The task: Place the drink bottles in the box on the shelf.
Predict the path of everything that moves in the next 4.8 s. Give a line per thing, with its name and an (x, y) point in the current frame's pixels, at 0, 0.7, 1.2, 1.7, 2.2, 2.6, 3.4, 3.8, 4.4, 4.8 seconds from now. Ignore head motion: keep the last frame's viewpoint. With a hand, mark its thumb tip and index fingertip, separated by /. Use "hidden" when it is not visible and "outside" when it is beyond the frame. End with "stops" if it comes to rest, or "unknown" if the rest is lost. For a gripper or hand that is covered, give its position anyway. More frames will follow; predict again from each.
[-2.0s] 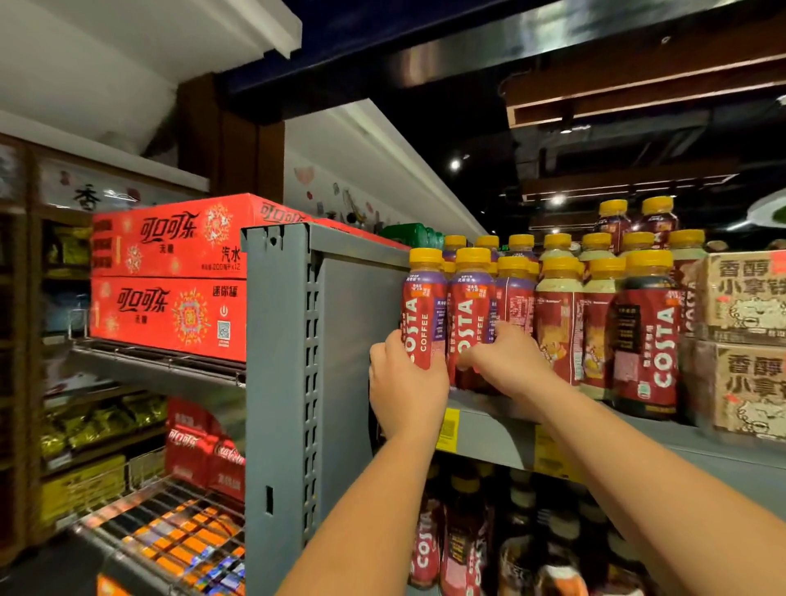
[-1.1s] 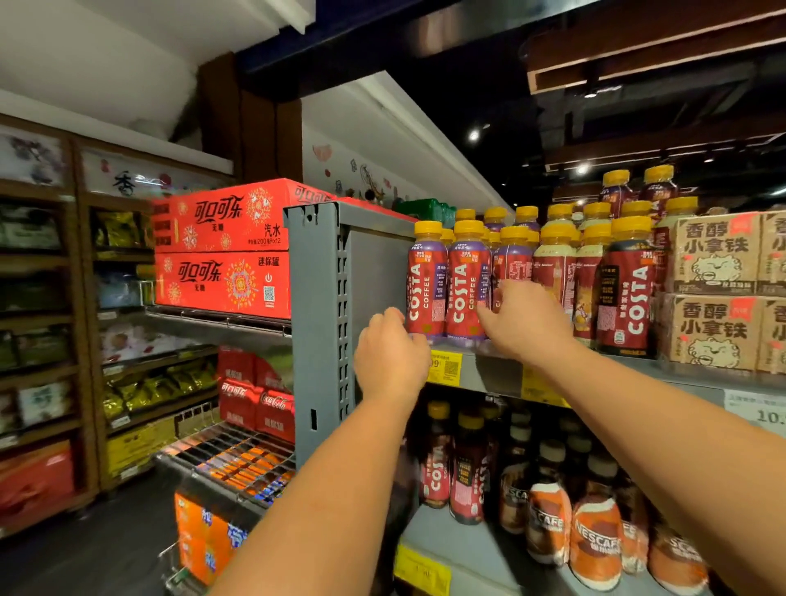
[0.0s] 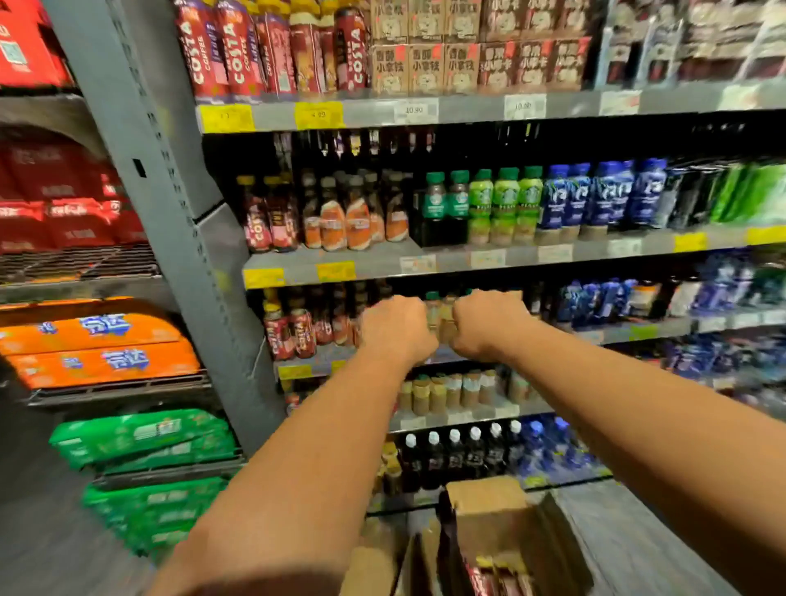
dark Costa bottle with yellow cap: hidden hidden hidden (514, 570) (513, 593) outside (515, 556) (503, 503) (496, 395) (460, 284)
cream Costa latte bottle with yellow cap: hidden hidden hidden (528, 573) outside outside (540, 560) (529, 503) (540, 395) (523, 272)
left hand: (427, 329)/(416, 326) (535, 486)/(529, 489) (517, 526)/(513, 528) (516, 591)/(516, 589) outside outside (527, 571)/(512, 565) (521, 518)/(503, 512) (529, 427)/(507, 412) (499, 321)/(474, 302)
right hand: (448, 331)/(458, 319) (566, 478)/(567, 473) (539, 516)/(539, 518) (534, 590)/(538, 590) outside outside (541, 592)/(541, 576) (534, 538)/(526, 517) (533, 446)/(520, 417) (516, 340)/(505, 308)

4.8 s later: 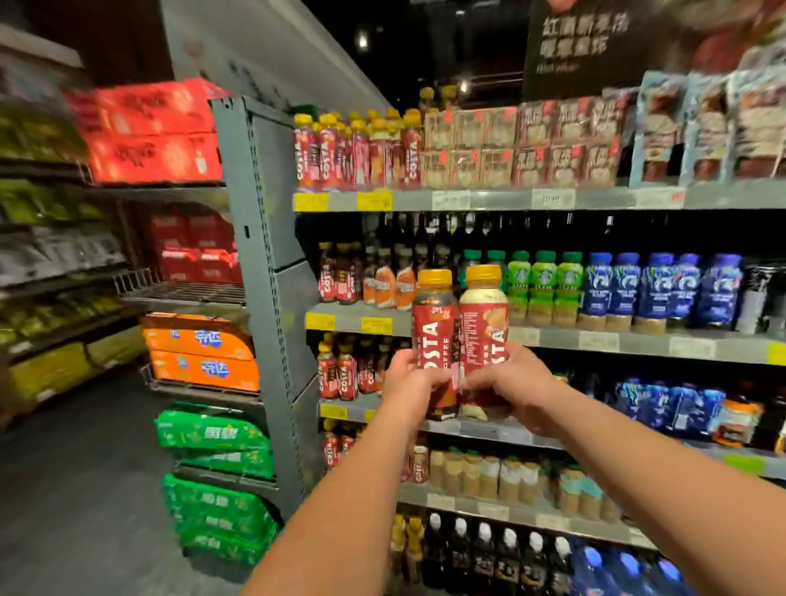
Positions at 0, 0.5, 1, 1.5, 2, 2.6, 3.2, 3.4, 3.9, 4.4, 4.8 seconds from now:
dark Costa bottle with yellow cap: (435, 342) (351, 233) (347, 183) (345, 156) (346, 141) (353, 146) (352, 146) (358, 146) (354, 145) (355, 147) (367, 150)
cream Costa latte bottle with yellow cap: (484, 338) (390, 223) (379, 166) (373, 148) (384, 141) (382, 154) stops
left hand: (451, 376)/(437, 357) (361, 246)/(353, 241) (358, 183)/(356, 183) (356, 151)/(349, 154) (350, 135)/(349, 145) (359, 145)/(350, 149) (360, 148)/(345, 152) (365, 148)/(351, 151) (364, 144)/(351, 153) (365, 148)/(352, 154) (372, 152)/(358, 153)
right hand: (458, 394)/(463, 367) (354, 259)/(374, 238) (355, 199)/(364, 184) (352, 170)/(367, 159) (364, 158)/(379, 152) (365, 178)/(382, 171) (372, 177)/(390, 172) (372, 178)/(390, 172) (398, 151)/(403, 152) (402, 156)/(419, 151) (402, 156)/(421, 150)

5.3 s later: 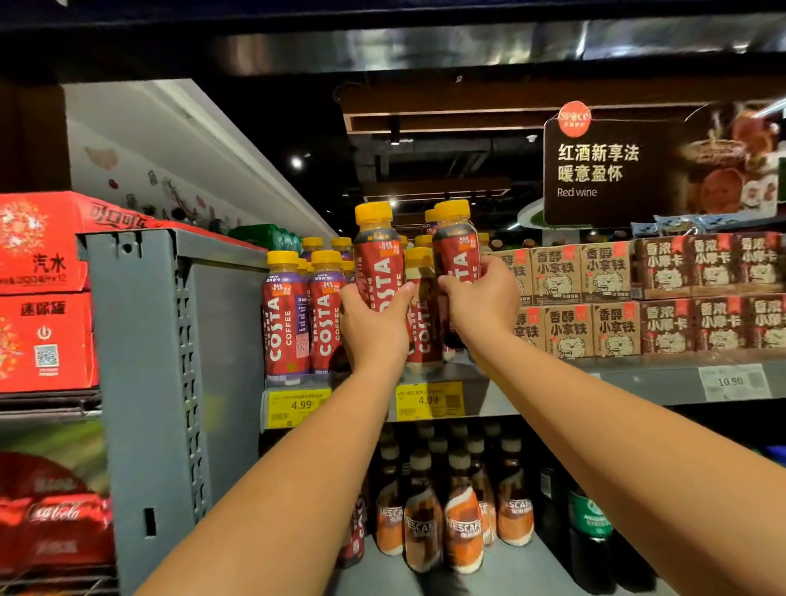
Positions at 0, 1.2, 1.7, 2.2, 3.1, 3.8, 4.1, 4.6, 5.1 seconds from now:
dark Costa bottle with yellow cap: (381, 275) (313, 514) (304, 553) (302, 523) (302, 539) stops
dark Costa bottle with yellow cap: (458, 273) (372, 498) (354, 532) (351, 514) (345, 532) stops
left hand: (408, 279)/(376, 288) (341, 513)/(313, 512) (328, 564)/(306, 560) (318, 536)/(294, 530) (320, 578)/(299, 573) outside outside unknown
right hand: (440, 270)/(466, 261) (357, 504)/(381, 475) (336, 549)/(358, 518) (341, 531)/(356, 510) (356, 578)/(374, 570) outside outside unknown

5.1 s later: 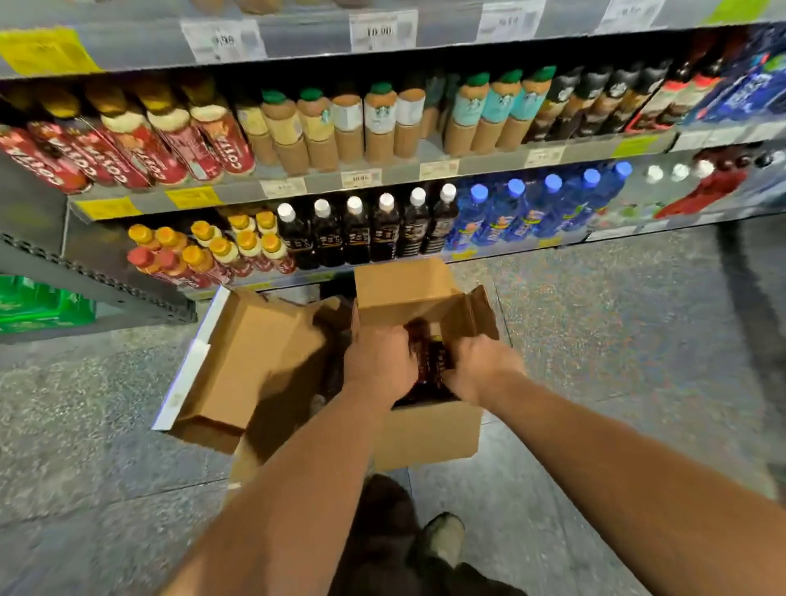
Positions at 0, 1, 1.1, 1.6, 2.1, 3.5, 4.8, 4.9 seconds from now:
Starbucks Americano bottle with green cap: (378, 411) (379, 374) (379, 374) (396, 365) (388, 320) hidden hidden hidden
purple Costa bottle with yellow cap: (403, 407) (401, 372) (402, 372) (419, 368) (424, 320) hidden hidden hidden
left hand: (410, 348)/(406, 352) (390, 383)/(376, 380) (389, 382)/(373, 380) (407, 376)/(391, 368) (412, 324)/(384, 319) unknown
right hand: (451, 368)/(454, 360) (390, 390)/(395, 384) (392, 389)/(397, 383) (413, 390)/(416, 377) (416, 360)/(407, 340) unknown

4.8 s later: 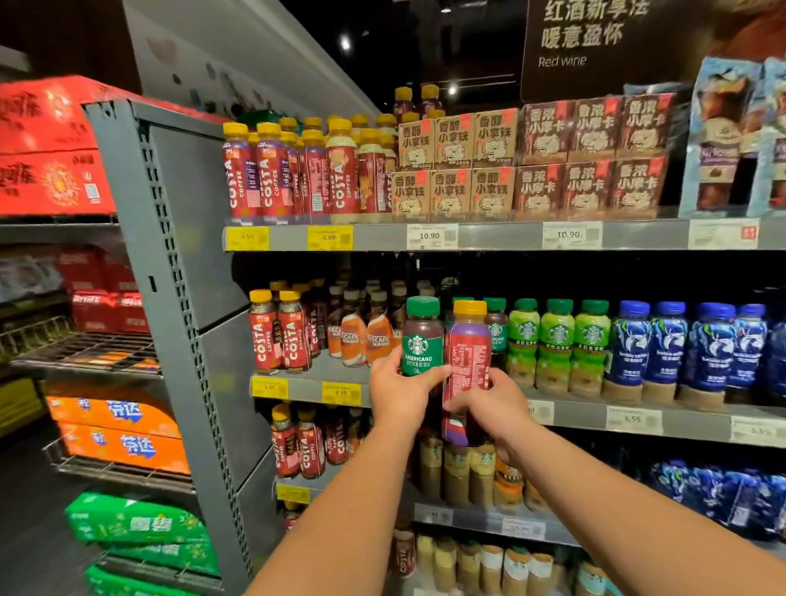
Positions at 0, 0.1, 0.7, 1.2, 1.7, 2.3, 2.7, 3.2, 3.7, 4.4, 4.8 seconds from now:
Starbucks Americano bottle with green cap: (422, 361) (420, 350) (410, 331) (426, 334) stops
purple Costa bottle with yellow cap: (467, 371) (462, 361) (460, 344) (464, 349) (461, 350) (401, 314) (354, 289) (302, 179) (307, 157) (307, 174) (313, 175)
left hand: (457, 363)/(426, 346) (448, 352)/(418, 336) (428, 332)/(409, 324) (439, 337)/(421, 329) (424, 336)/(410, 330) (403, 312)/(395, 301) (356, 286)/(343, 276) (296, 172)/(276, 168) (266, 150)/(284, 164) (267, 163)/(289, 183) (277, 165)/(294, 189)
right hand: (444, 407)/(457, 379) (437, 394)/(452, 369) (431, 367)/(446, 350) (435, 371)/(452, 353) (429, 371)/(448, 356) (382, 349)/(390, 330) (336, 326)/(356, 299) (281, 199)/(306, 180) (277, 165)/(309, 158) (290, 185)/(302, 181) (298, 190)/(312, 191)

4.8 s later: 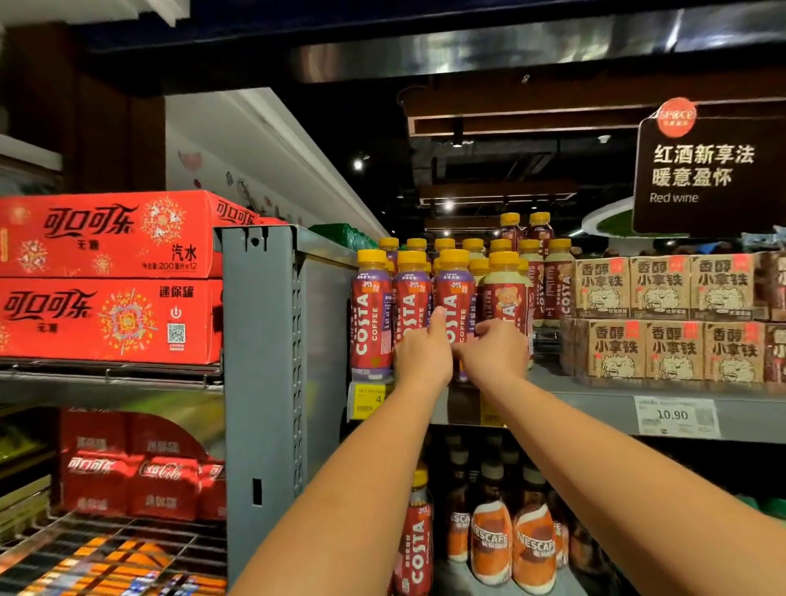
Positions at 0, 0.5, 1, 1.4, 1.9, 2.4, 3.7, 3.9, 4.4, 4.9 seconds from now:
left hand: (437, 304)/(439, 330) (492, 402)/(478, 404) outside outside unknown
right hand: (453, 334)/(465, 334) (540, 393)/(546, 376) outside unknown

